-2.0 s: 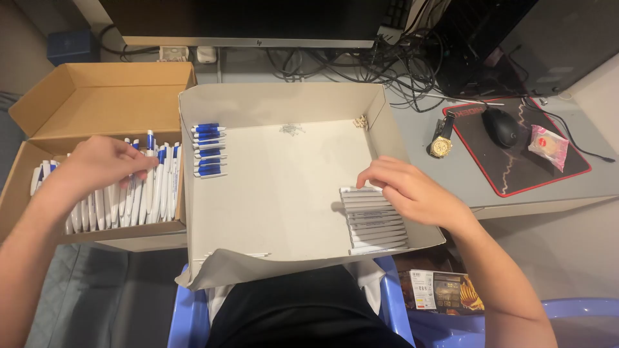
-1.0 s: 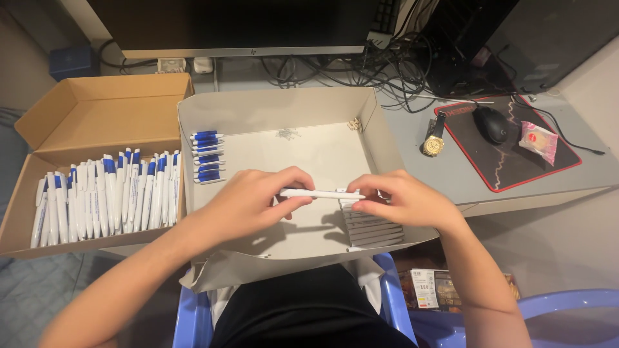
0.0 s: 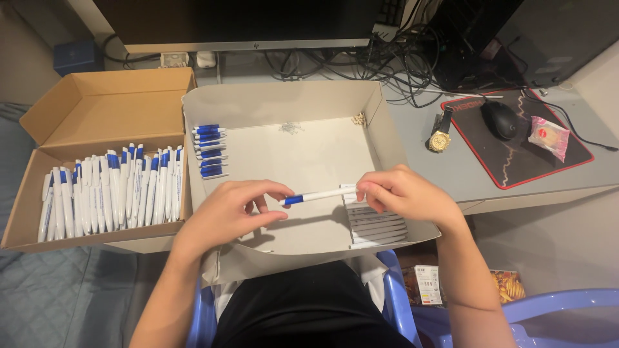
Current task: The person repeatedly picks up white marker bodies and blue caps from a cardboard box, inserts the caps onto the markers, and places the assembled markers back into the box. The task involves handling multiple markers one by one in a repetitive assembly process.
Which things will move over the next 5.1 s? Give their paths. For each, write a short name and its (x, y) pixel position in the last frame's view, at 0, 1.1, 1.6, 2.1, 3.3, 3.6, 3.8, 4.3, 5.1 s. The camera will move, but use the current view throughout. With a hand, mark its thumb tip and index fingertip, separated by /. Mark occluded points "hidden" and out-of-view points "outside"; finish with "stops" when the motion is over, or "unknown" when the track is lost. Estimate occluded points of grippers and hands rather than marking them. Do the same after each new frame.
left hand: (285, 216)/(292, 196) (284, 209)/(296, 202) (282, 207)/(296, 202) (286, 211)/(296, 200) (282, 208)/(293, 206) (282, 207)/(291, 211) (282, 207)/(291, 212) (286, 212)/(296, 198) (281, 209)/(292, 204)
right hand: (362, 184)/(373, 207) (362, 187)/(367, 205) (361, 186)/(367, 205) (361, 189)/(368, 209) (360, 199)/(354, 199) (360, 201)/(354, 195) (361, 197)/(355, 195) (362, 187)/(362, 205) (360, 195)/(357, 199)

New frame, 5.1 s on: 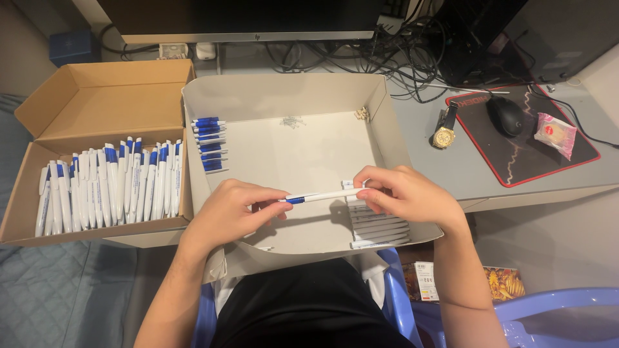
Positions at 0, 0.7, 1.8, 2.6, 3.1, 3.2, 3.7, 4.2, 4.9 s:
blue pen cap with clip: (294, 200) (295, 199) (295, 197) (297, 200) (295, 197) (295, 198) (296, 204) (298, 212) (295, 200)
left hand: (282, 206)/(294, 201) (284, 201)/(292, 208) (288, 204)/(300, 193) (282, 203)/(288, 217) (290, 215)/(297, 190) (289, 211)/(298, 192) (286, 213)/(294, 206) (282, 215)/(291, 223) (285, 216)/(291, 187)

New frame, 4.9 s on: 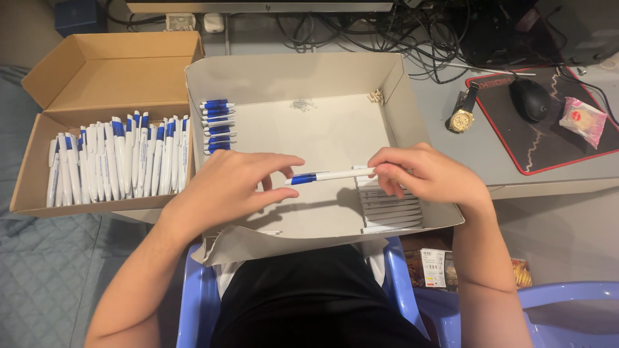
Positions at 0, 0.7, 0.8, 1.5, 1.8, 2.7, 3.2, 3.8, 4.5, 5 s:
white pen barrel: (347, 174) (352, 169) (352, 170) (350, 170) (350, 169) (351, 162) (347, 168) (344, 170) stops
blue pen cap with clip: (303, 179) (307, 172) (307, 173) (306, 175) (306, 172) (288, 146) (318, 93) (376, 81) (378, 75) (248, 94)
left hand: (292, 194)/(300, 165) (296, 177)/(300, 174) (294, 176)/(299, 175) (296, 186)/(306, 168) (294, 181)/(302, 171) (278, 159)/(283, 144) (309, 97)/(308, 90) (354, 69)/(364, 75) (351, 67)/(358, 76) (219, 84)/(230, 88)
right hand: (380, 166)/(373, 180) (383, 170)/(375, 174) (383, 172)/(373, 171) (383, 162)/(378, 179) (382, 164)/(373, 176) (380, 166)/(369, 170) (374, 171)/(370, 175) (372, 172)/(370, 175) stops

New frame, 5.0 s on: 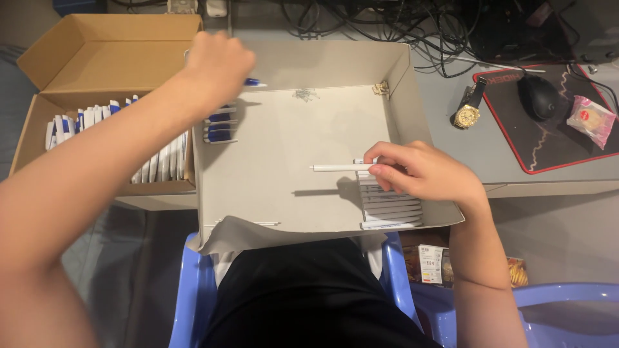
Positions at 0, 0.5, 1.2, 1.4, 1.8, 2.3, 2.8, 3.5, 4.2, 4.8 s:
blue pen cap with clip: (251, 82) (240, 85) (221, 89) stops
thin white ink refill: hidden hidden hidden hidden hidden hidden (313, 184) (280, 182) (261, 217) (255, 221)
left hand: (222, 71)/(233, 76) (200, 97)/(207, 100) (251, 131)/(259, 117) (286, 166)/(295, 146) (301, 180)/(306, 180) (299, 183)/(312, 188) (267, 193)/(286, 190) (240, 179)/(242, 180) (222, 187)/(229, 195) (233, 191)/(223, 197)
right hand: (373, 169)/(370, 172) (373, 170)/(368, 171) (382, 163)/(375, 162) (384, 162)/(371, 160) (382, 171)/(371, 165) (348, 185)/(313, 159) (334, 177)/(333, 187) (343, 149)/(335, 153) (318, 78)/(318, 86) (314, 82)/(313, 77)

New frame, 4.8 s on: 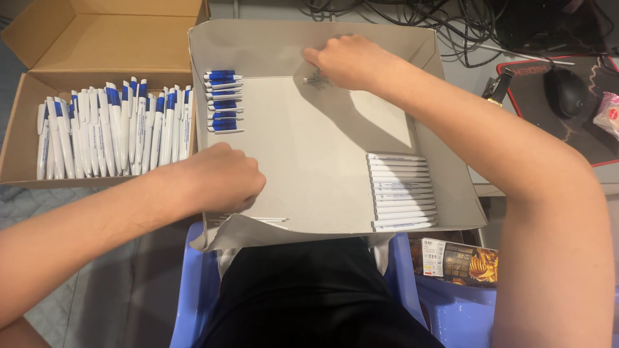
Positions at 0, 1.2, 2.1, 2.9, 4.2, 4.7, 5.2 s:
white pen with blue cap: hidden (156, 132) (155, 130) (220, 89) (348, 174) stops
left hand: (238, 185)/(227, 192) (154, 106)/(147, 104) (165, 113)/(158, 120) (225, 88)/(225, 82) (303, 189)/(313, 177) (301, 180)/(312, 173) (303, 182)/(315, 166)
right hand: (326, 68)/(325, 62) (376, 141)/(371, 142) (393, 145)/(390, 150) (398, 154)/(392, 147) (398, 164)/(403, 186) (398, 164)/(400, 185) (391, 169)/(407, 195)

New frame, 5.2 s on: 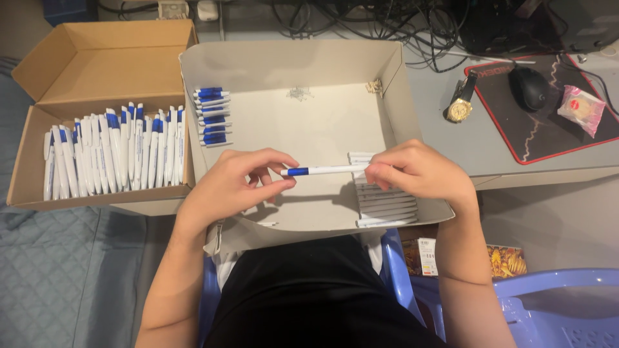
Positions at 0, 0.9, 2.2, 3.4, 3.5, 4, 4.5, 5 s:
left hand: (287, 183)/(297, 167) (291, 184)/(299, 181) (287, 177)/(294, 188) (290, 182)/(299, 172) (290, 182)/(299, 171) (287, 180)/(298, 180) (289, 178)/(296, 186) (290, 182)/(300, 169)
right hand: (366, 165)/(384, 188) (369, 164)/(378, 188) (367, 167)/(369, 182) (373, 161)/(369, 175) (372, 162)/(368, 174) (370, 168)/(365, 168) (371, 172)/(364, 164) (372, 159)/(369, 176)

